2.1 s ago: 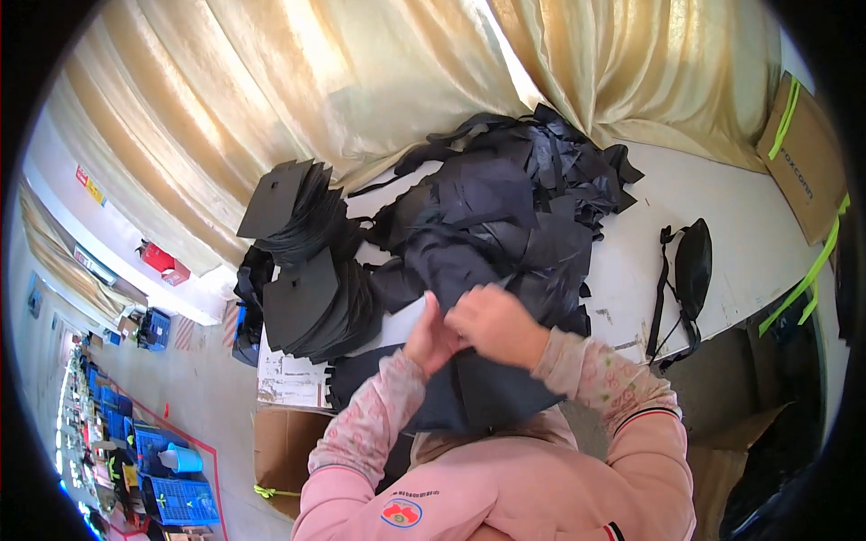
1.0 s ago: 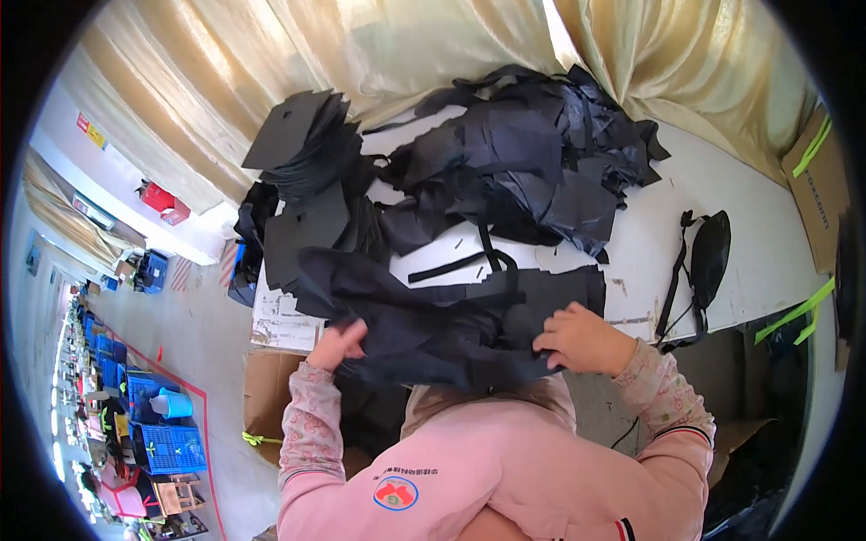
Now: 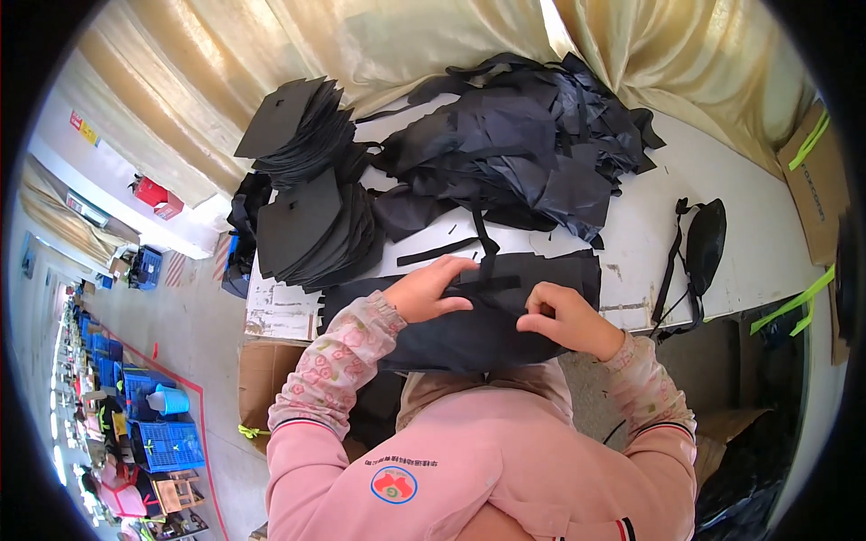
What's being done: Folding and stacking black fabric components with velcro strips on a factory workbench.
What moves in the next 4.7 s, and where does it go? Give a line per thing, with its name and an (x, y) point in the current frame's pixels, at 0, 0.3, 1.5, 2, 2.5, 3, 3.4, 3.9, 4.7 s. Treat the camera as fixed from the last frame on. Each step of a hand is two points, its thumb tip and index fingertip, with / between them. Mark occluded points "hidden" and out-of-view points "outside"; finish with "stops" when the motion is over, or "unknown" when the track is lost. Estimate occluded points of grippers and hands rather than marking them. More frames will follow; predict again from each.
black fabric piece with strap: (447, 335) (460, 337) (467, 329) (457, 332) (452, 352) (453, 322) (448, 323) (426, 340) (435, 321)
stiff black panel with slot: (298, 220) (298, 220) (298, 220) (298, 220) (298, 220) (298, 220) (298, 220) (298, 220) (306, 190)
left hand: (468, 303)/(478, 271) (472, 304)/(494, 289) (471, 296)/(474, 273) (397, 301)/(402, 286) (309, 337)/(308, 333) (347, 304)/(341, 296) (321, 312)/(315, 308) (418, 305)/(418, 283) (302, 245)/(298, 229)
right hand: (528, 321)/(540, 310) (528, 319)/(526, 316) (545, 302)/(554, 276) (574, 301)/(582, 288) (569, 317)/(575, 306) (518, 335)/(500, 290) (514, 352)/(497, 302) (421, 312)/(398, 260) (449, 275)/(450, 268)

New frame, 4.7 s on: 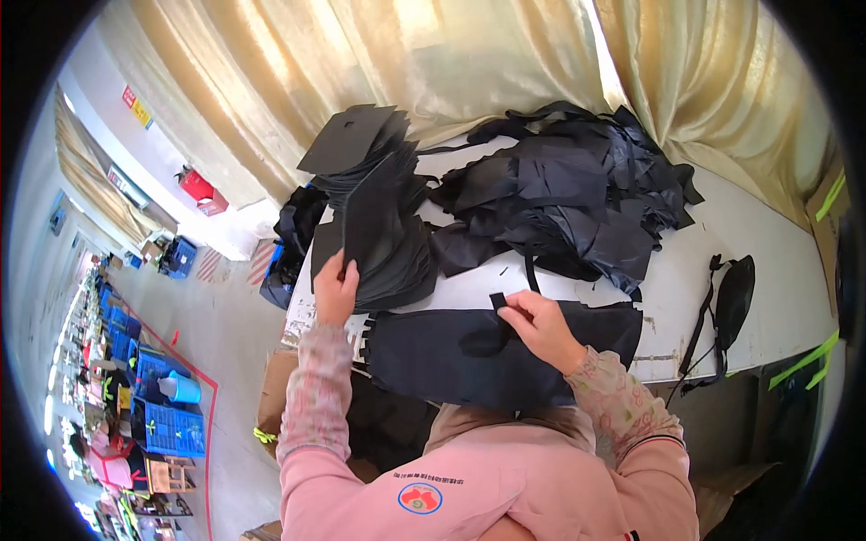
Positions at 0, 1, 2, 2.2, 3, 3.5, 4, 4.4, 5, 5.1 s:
black fabric piece with strap: (487, 358) (569, 376) (476, 340) stops
black fabric piece with strap: hidden hidden hidden (590, 238) (590, 238) (568, 229) (556, 223) (527, 217) (454, 264) (454, 296)
stiff black panel with slot: (369, 216) (488, 340) (558, 354) (555, 358) (570, 358) stops
left hand: (358, 269)/(356, 252) (476, 320)/(480, 311) (531, 331)/(541, 311) (542, 340)/(558, 323) (546, 392)/(573, 350) (539, 397)/(559, 359) (524, 322)/(521, 291) (505, 246)/(501, 227) (419, 235)/(403, 213) (408, 256)/(401, 235)
right hand: (503, 316)/(504, 309) (507, 331)/(484, 323) (571, 343)/(564, 305) (571, 346)/(565, 310) (595, 297)/(599, 274) (582, 252)/(592, 243) (566, 232)/(570, 226) (538, 248)/(544, 218) (537, 331)/(539, 311) (542, 386)/(543, 372)

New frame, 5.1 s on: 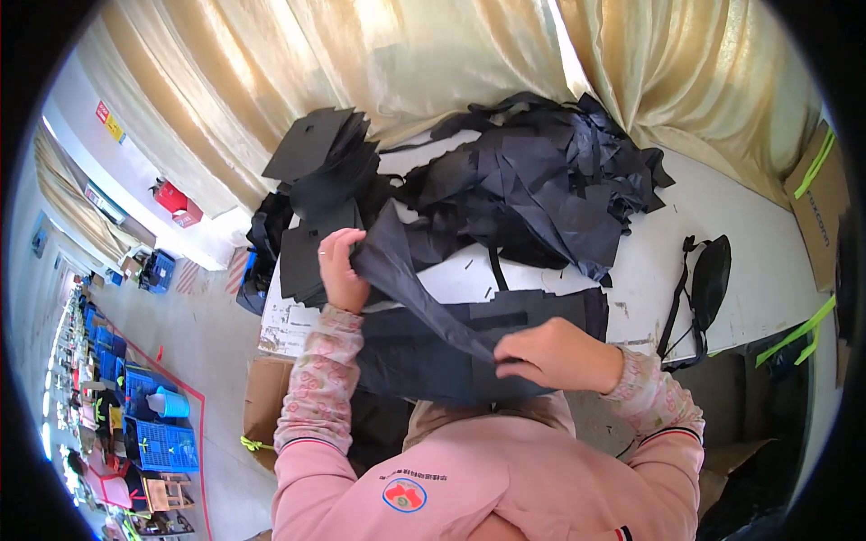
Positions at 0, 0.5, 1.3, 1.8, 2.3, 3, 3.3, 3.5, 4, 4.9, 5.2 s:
black fabric piece with strap: (413, 291) (460, 369) (463, 354) (440, 355) (446, 353) (493, 370) (499, 369) (529, 366) (379, 356) (441, 370) (441, 370)
stiff black panel with slot: (309, 250) (309, 250) (309, 250) (315, 249) (316, 247) (446, 322) (432, 353) (448, 335) (482, 351) (531, 346) (526, 353)
left hand: (371, 255)/(362, 235) (341, 346)/(337, 340) (323, 327)/(320, 330) (354, 265)/(330, 247) (327, 272)/(322, 258) (402, 390)/(426, 360) (432, 330)/(435, 310) (434, 318)/(442, 306) (290, 317)/(287, 315) (513, 326)/(521, 318) (516, 324)/(522, 316)
right hand: (505, 376)/(506, 362) (568, 346)/(567, 333) (525, 377)/(508, 333) (460, 328)/(456, 319) (455, 326)/(456, 326) (467, 298)/(463, 291) (455, 324)/(444, 317) (461, 339)/(440, 326) (520, 313)/(518, 297) (557, 327)/(563, 306) (543, 336)/(555, 310)

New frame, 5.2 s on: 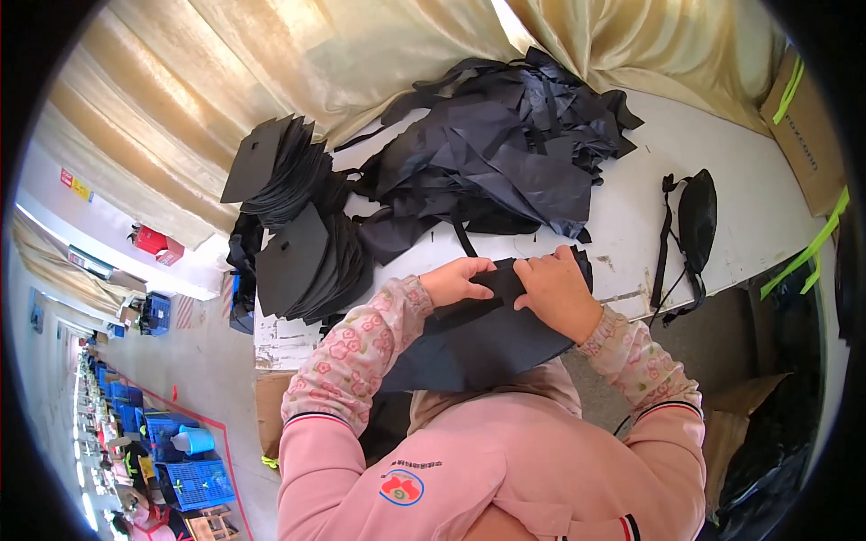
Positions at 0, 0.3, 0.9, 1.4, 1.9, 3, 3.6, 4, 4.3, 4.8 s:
black fabric piece with strap: (530, 187) (530, 187) (526, 186) (507, 182) (410, 196) (391, 287) (438, 345) (448, 336) stops
left hand: (492, 299)/(498, 289) (492, 305)/(501, 290) (506, 362)/(523, 314) (498, 323)/(498, 285) (421, 206)/(396, 167) (339, 257)/(335, 233) (336, 346)/(327, 341) (357, 340)/(346, 336) (313, 340)/(313, 340) (334, 340)/(322, 327)
right hand: (522, 307)/(528, 278) (520, 305)/(528, 282) (541, 242)/(549, 219) (534, 181)/(546, 180) (432, 232)/(409, 180) (495, 355)/(495, 345) (543, 284)/(544, 274) (503, 340)/(485, 297) (505, 358)/(481, 309) (510, 353)/(482, 307)

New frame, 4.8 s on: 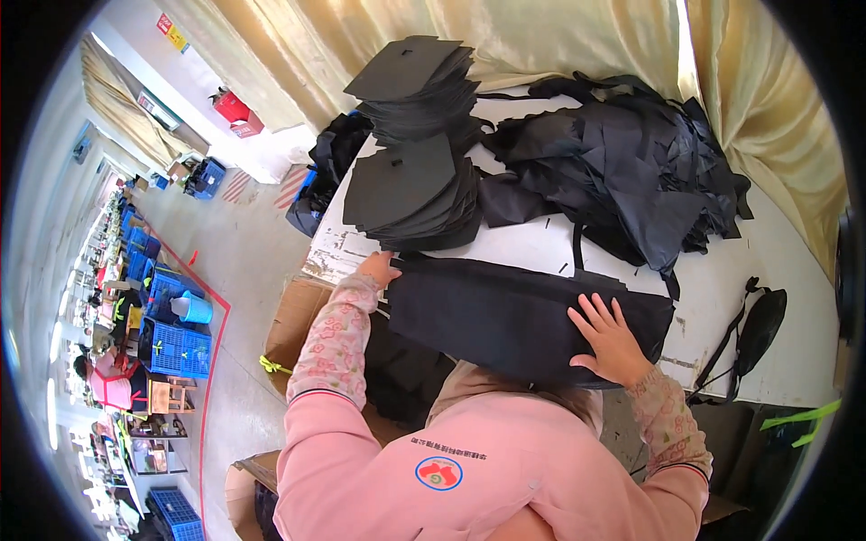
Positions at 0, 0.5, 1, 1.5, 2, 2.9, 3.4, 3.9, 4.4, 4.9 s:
black fabric piece with strap: (514, 322) (520, 318) (507, 316) (512, 319) (528, 339) (440, 301) (501, 336) stops
stiff black panel with slot: (398, 181) (398, 181) (399, 179) (426, 149) (536, 269) (567, 326) (609, 335) (615, 339) (621, 335) (630, 329)
left hand: (398, 274)/(391, 255) (430, 260)/(419, 264) (416, 222)/(402, 198) (398, 203)/(400, 179) (451, 298)/(474, 273) (393, 228)/(388, 233) (414, 234)/(402, 216) (586, 307)/(592, 301) (586, 303)/(597, 294) (556, 382)/(593, 344)
right hand: (575, 366)/(573, 312) (568, 339)/(568, 290) (516, 300)/(521, 299) (530, 283)/(527, 283) (546, 253)/(546, 244) (593, 294)/(587, 277) (615, 312)/(624, 291) (609, 323)/(622, 297) (608, 318)/(620, 298) (657, 264)/(671, 251)

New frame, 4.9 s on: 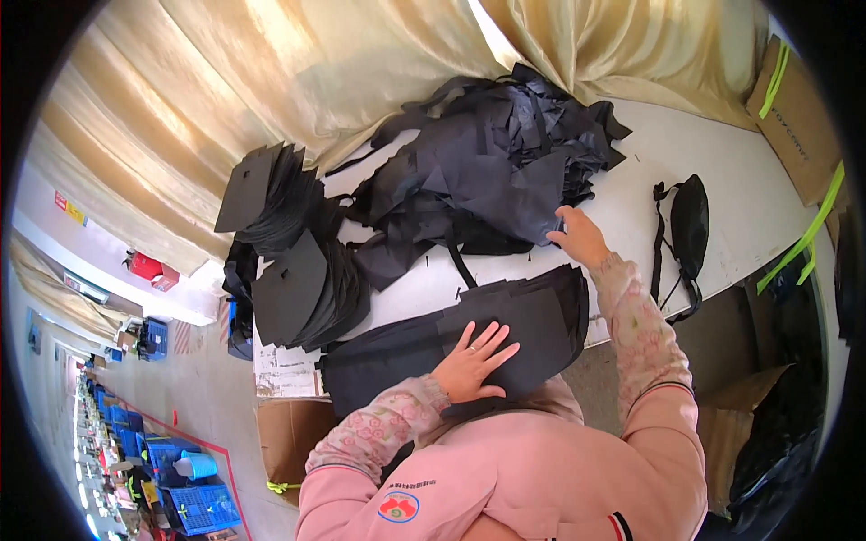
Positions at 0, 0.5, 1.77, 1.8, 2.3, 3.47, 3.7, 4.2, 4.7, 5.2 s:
black fabric piece with strap: (521, 200) (472, 206) (366, 319) (376, 332) (438, 381) (430, 366) (437, 365) (412, 388) (407, 378) (429, 371)
stiff black panel with slot: (290, 287) (290, 287) (290, 287) (290, 287) (290, 287) (290, 287) (290, 287) (290, 287) (292, 285) (359, 295)
left hand: (505, 395)/(518, 347) (485, 315)/(465, 274) (321, 298)/(308, 287) (315, 307)/(305, 299) (332, 377)/(323, 370) (264, 354)/(275, 351) (289, 365)/(294, 367) (388, 345)/(379, 345) (317, 305)/(302, 289) (335, 363)/(328, 333)
right hand: (549, 239)/(556, 219) (481, 223)/(488, 207) (493, 385)/(499, 366) (503, 401)/(514, 380) (565, 328)/(567, 311) (515, 374)/(488, 327) (513, 375)/(483, 330) (398, 352)/(386, 342) (422, 329)/(425, 332) (405, 283)/(410, 281)

